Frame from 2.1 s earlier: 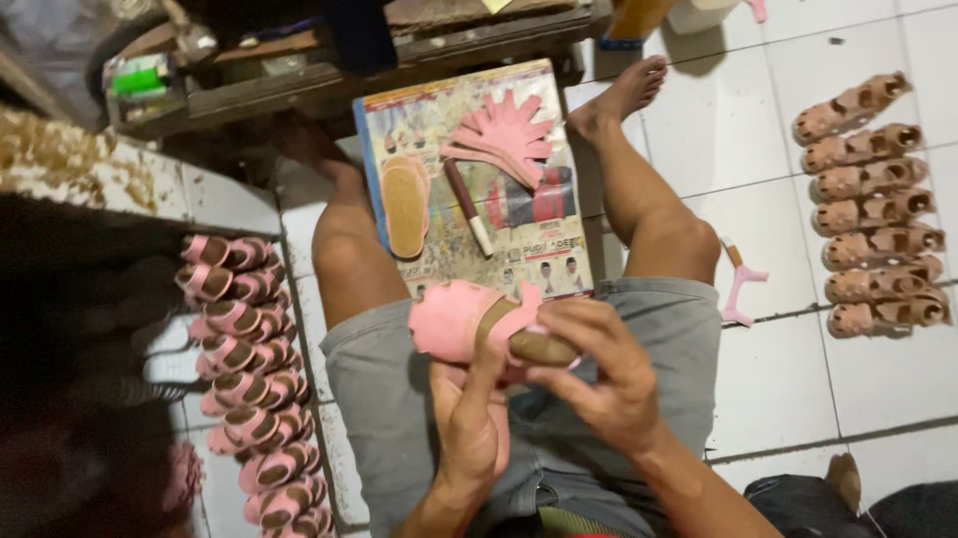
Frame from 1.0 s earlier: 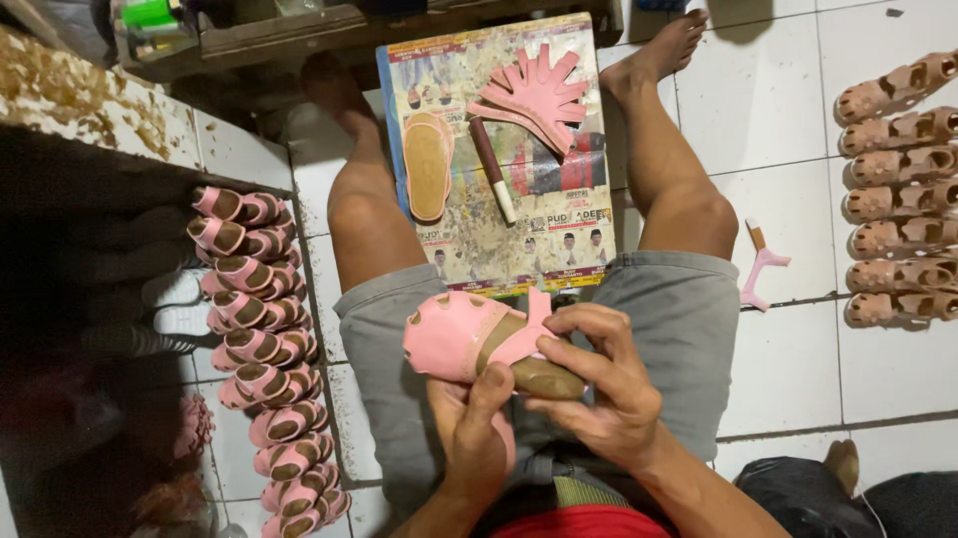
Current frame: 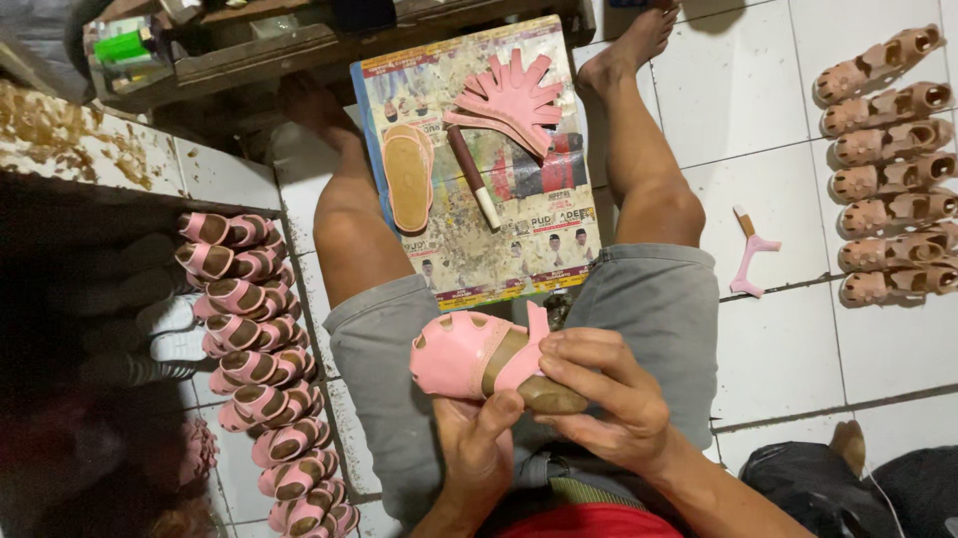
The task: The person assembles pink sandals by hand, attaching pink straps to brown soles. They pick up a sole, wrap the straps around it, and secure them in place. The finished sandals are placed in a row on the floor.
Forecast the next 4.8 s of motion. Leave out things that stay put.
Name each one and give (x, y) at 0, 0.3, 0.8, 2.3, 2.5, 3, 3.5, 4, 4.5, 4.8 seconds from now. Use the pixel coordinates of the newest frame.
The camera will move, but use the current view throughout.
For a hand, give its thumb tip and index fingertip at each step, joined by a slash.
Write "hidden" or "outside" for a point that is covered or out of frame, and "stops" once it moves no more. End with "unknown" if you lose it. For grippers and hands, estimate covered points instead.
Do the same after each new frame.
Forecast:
pink sandal on a brown shoe last: (491, 360) (483, 355) (479, 350) (475, 337) (481, 340) (480, 351) (512, 272) (526, 235) (390, 306) (360, 332)
left hand: (507, 397)/(489, 341) (491, 381)/(483, 337) (496, 386)/(486, 336) (487, 363)/(472, 322) (487, 356)/(483, 324) (484, 377)/(481, 336) (535, 322)/(505, 301) (540, 305)/(509, 298) (392, 352)/(370, 342) (371, 350)/(356, 338)
right hand: (540, 413)/(548, 359) (525, 410)/(542, 342) (552, 381)/(552, 311) (519, 389)/(525, 328) (523, 388)/(527, 329) (532, 393)/(535, 345) (569, 288)/(551, 267) (580, 276)/(545, 261) (430, 353)/(411, 304) (368, 341)/(358, 328)

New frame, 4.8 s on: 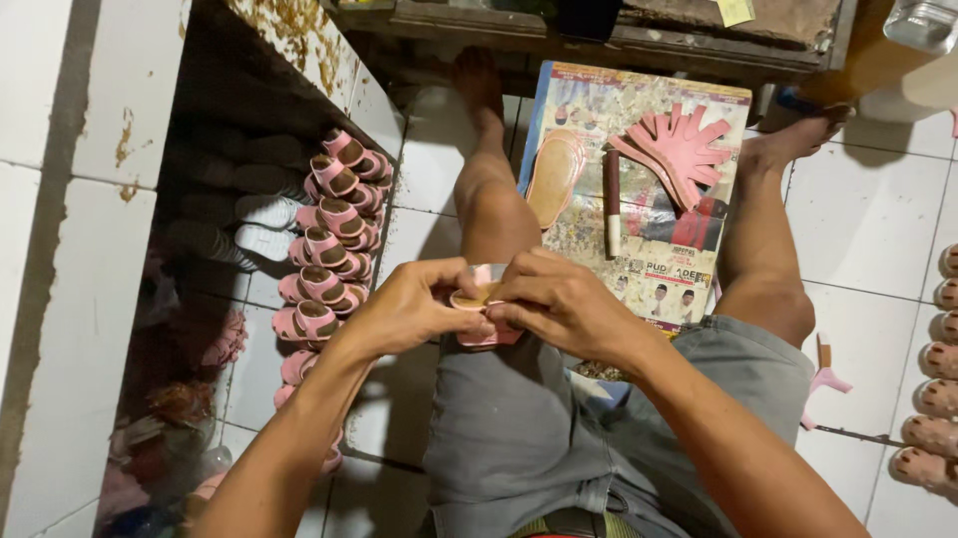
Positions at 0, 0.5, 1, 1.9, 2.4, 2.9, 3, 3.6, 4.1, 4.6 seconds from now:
pink sandal on a brown shoe last: (486, 303) (498, 317) (497, 322) (500, 323) (514, 352) (524, 365) (524, 362) (547, 347) (551, 320) (597, 347)
left hand: (486, 324)/(473, 307) (493, 324)/(483, 311) (495, 327)/(487, 314) (503, 350)/(502, 326) (504, 389)/(493, 355) (501, 395)/(490, 377) (502, 397)/(494, 378) (505, 397)/(488, 379) (490, 361)/(555, 343) (526, 376)/(586, 378)
right hand: (497, 315)/(492, 299) (501, 302)/(507, 299) (503, 312)/(512, 305) (504, 330)/(511, 297) (506, 378)/(521, 293) (521, 346)/(511, 326) (515, 339)/(512, 324) (571, 313)/(532, 286) (523, 266)/(519, 287) (583, 298)/(589, 306)

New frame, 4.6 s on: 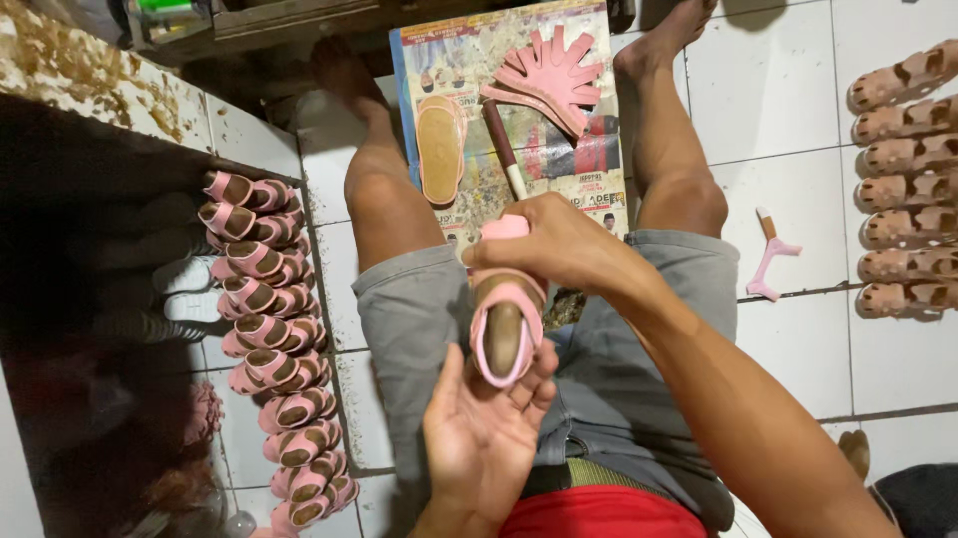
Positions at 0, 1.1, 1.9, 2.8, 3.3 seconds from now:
pink sandal on a brown shoe last: (506, 302) (420, 306) (427, 314) (527, 258) (531, 315)
left hand: (451, 353)/(509, 334) (416, 338)/(399, 326) (428, 345)/(414, 328) (513, 308)/(491, 237) (528, 324)/(536, 278)
right hand: (472, 259)/(489, 264) (414, 290)/(402, 271) (464, 336)/(426, 320) (557, 288)/(538, 235) (581, 325)/(564, 268)

